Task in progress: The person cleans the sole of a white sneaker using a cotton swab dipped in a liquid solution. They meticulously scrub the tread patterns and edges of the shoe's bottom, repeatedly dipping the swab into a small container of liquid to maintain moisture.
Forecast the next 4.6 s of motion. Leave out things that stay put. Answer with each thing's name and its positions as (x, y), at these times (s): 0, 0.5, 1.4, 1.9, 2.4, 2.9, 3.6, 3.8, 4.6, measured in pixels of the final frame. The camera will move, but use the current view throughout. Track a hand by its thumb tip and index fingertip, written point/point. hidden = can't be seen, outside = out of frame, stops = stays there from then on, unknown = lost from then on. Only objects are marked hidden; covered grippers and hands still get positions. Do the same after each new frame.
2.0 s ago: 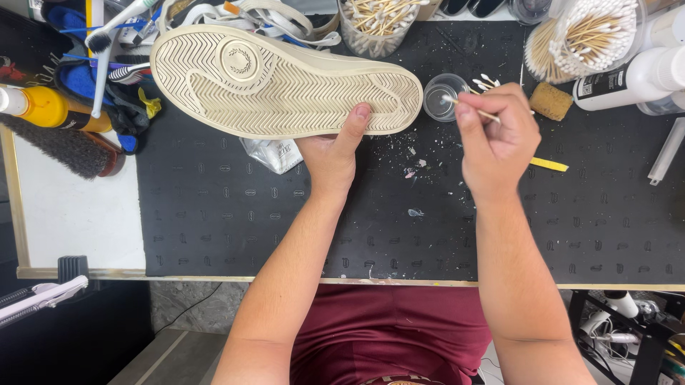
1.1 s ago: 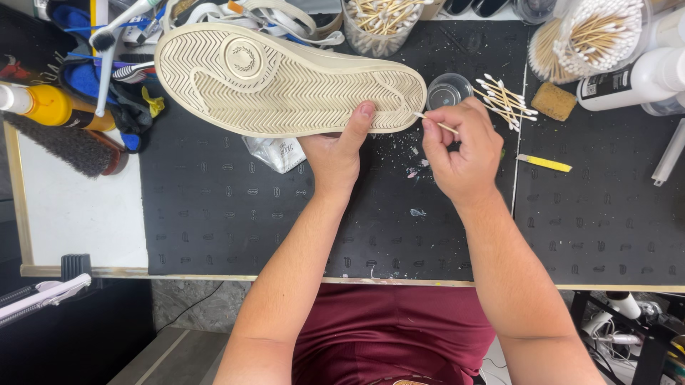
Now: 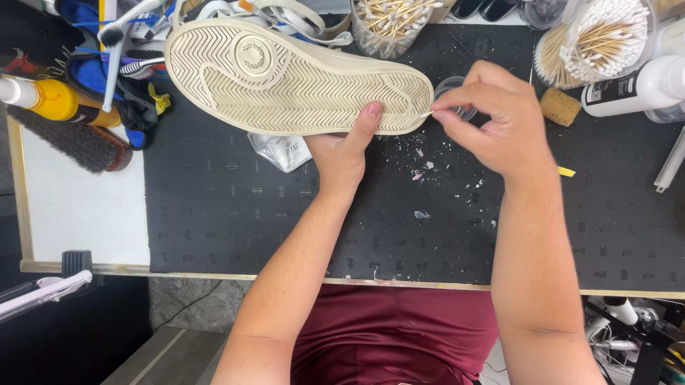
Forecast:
right hand: (436, 118)/(439, 101) (441, 114)/(442, 99) (431, 122)/(433, 109) (426, 130)/(427, 116) (423, 129)/(424, 115) (427, 124)/(429, 113) (429, 117)/(431, 107) (434, 115)/(438, 104) (447, 119)/(450, 112)

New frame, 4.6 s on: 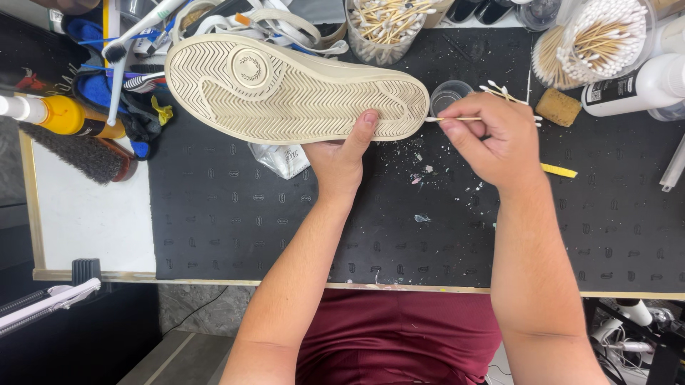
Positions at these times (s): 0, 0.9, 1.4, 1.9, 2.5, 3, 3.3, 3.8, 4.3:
wooden cotton swab: (456, 119) (441, 123) (445, 133) (442, 136) (437, 138) (435, 131) (467, 97) (455, 98) (473, 101)
left hand: (372, 116)/(358, 100) (368, 119)/(340, 94) (371, 120)/(343, 94) stops
right hand: (445, 125)/(448, 118) (431, 120)/(432, 121) (429, 122)/(429, 126) (427, 134)/(426, 135) (422, 134)/(426, 138) (421, 129)/(424, 132) (458, 86)/(472, 89) (448, 106)/(452, 102) (468, 104)/(483, 104)

